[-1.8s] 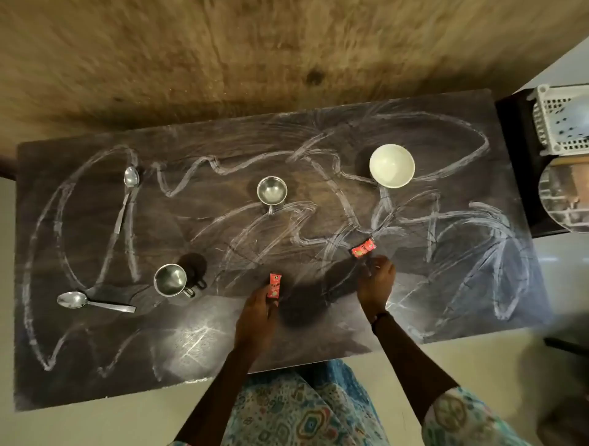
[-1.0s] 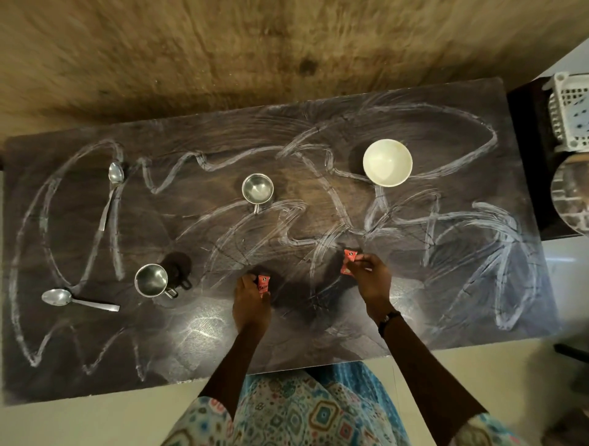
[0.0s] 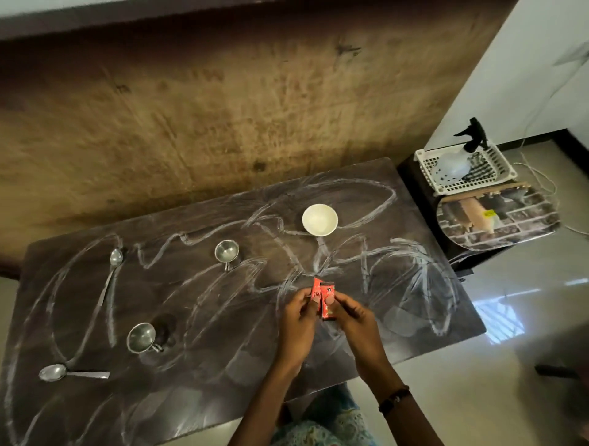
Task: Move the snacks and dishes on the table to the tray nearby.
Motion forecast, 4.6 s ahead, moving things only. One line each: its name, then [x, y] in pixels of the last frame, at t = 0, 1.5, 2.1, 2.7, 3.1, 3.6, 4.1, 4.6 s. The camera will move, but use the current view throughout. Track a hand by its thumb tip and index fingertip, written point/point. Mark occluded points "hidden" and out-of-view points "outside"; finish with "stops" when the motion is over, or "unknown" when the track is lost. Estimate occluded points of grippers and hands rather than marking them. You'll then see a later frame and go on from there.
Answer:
red snack packet: [316, 291] [453, 218] stops
red snack packet: [328, 300] [461, 211] stops
white bowl: [320, 220] [320, 220] [320, 220] [319, 221] [376, 217] [495, 203] stops
left hand: [318, 298]/[325, 290] [460, 229]/[454, 221] [383, 247]/[375, 239] [315, 249]/[306, 233] [354, 251]/[346, 234] [440, 231]/[436, 218] [437, 236]/[430, 225] [345, 255]/[337, 244]
right hand: [329, 302]/[322, 292] [470, 214]/[468, 211] [403, 235]/[400, 232] [322, 232]/[328, 226] [380, 230]/[381, 228] [496, 217]/[491, 218] [490, 223]/[485, 226] [389, 239]/[382, 238]

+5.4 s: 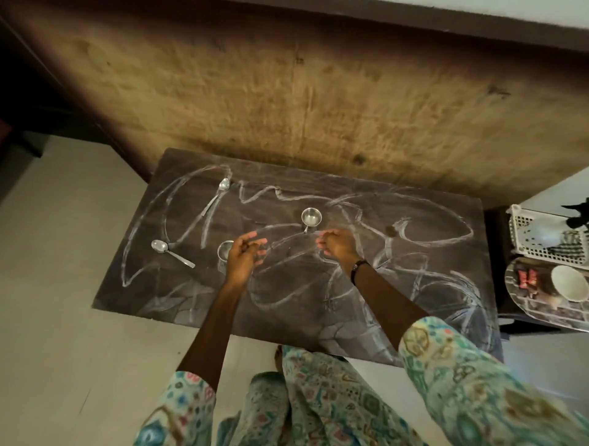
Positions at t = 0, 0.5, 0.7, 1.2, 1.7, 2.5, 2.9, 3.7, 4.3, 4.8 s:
small steel cup with handle: [226, 251] [226, 251] [226, 251] [226, 251] [233, 253] [381, 276] [510, 320] outside outside outside
small steel cup with handle: [311, 217] [311, 217] [311, 217] [302, 223] [276, 252] [430, 296] [554, 344] outside outside outside
left hand: [258, 242]/[257, 234] [239, 247]/[240, 243] [233, 252]/[236, 249] [226, 263]/[228, 261] [236, 258]/[235, 267] [382, 285]/[376, 286] [504, 333]/[503, 335] outside outside outside
right hand: [326, 239]/[319, 239] [312, 241]/[310, 238] [309, 229]/[309, 230] [297, 230]/[296, 234] [270, 261]/[268, 263] [423, 308]/[419, 316] [554, 358]/[548, 364] outside outside outside

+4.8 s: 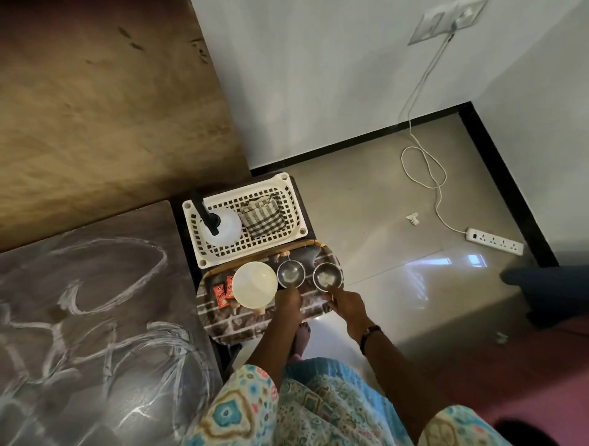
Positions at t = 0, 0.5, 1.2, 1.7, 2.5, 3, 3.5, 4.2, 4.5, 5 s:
small steel cup with handle: [328, 277] [319, 265] stops
left hand: [297, 285]/[301, 286] [290, 285]/[294, 288] [239, 332]/[248, 331] outside outside outside outside outside outside outside
right hand: [327, 288]/[329, 301] [319, 281]/[320, 289] [283, 339]/[278, 338] outside outside outside outside outside outside outside

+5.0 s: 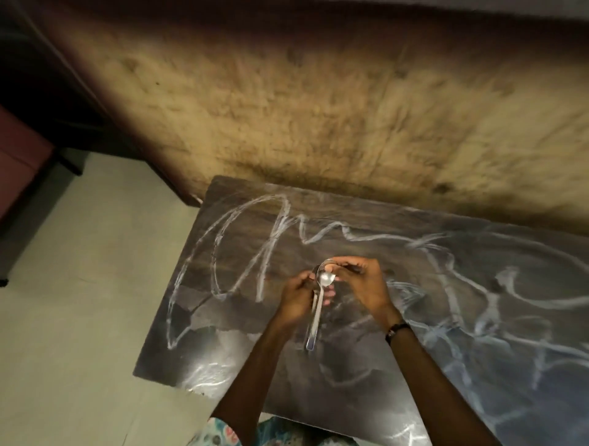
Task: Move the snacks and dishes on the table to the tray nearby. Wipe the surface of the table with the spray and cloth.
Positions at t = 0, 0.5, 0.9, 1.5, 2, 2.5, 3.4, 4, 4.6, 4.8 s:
steel spoon: [313, 308] outside outside outside outside outside outside stops
steel spoon: [319, 308] outside outside outside outside outside outside stops
left hand: [317, 278]/[327, 278] outside outside outside outside outside outside outside outside outside
right hand: [328, 270]/[326, 262] outside outside outside outside outside outside outside outside outside

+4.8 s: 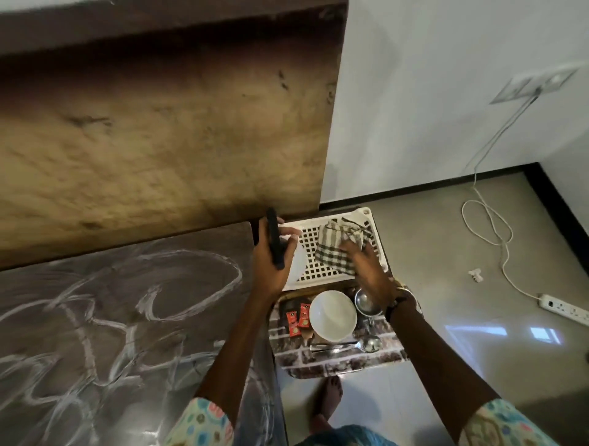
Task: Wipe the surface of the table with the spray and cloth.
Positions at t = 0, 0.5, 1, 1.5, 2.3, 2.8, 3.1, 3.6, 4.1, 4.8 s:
white spray bottle with black trigger: [286, 257] outside outside outside outside outside outside outside outside outside
checkered cloth: [340, 245] [135, 412] outside outside outside outside outside outside outside outside
left hand: [297, 236]/[287, 219] [87, 419]/[92, 408] outside outside outside outside outside outside outside outside
right hand: [342, 242]/[339, 235] [139, 404]/[134, 380] outside outside outside outside outside outside outside outside

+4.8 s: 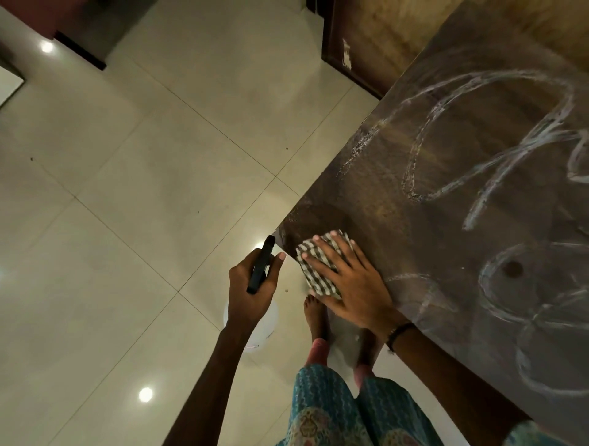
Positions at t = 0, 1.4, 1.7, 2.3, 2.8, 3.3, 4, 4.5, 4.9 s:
white spray bottle with black trigger: [254, 307] [307, 289] [306, 283] [294, 272] [279, 259] [277, 252] [317, 238] [345, 223] [349, 221]
checkered cloth: [326, 262] [374, 262] [373, 262] [373, 261] [333, 183] [363, 208] [379, 201] [406, 222] [407, 222]
left hand: [282, 255]/[278, 262] [359, 251]/[348, 253] [358, 246]/[346, 251] [344, 230]/[332, 233] [324, 214]/[314, 223] [326, 206]/[316, 209] [369, 199]/[356, 203] [403, 192]/[386, 198] [404, 190]/[388, 195]
right hand: [312, 288]/[306, 249] [359, 283]/[360, 247] [358, 283]/[359, 246] [358, 282]/[359, 245] [318, 206]/[319, 171] [350, 230]/[350, 193] [364, 223]/[364, 188] [388, 243]/[396, 203] [385, 242]/[395, 202]

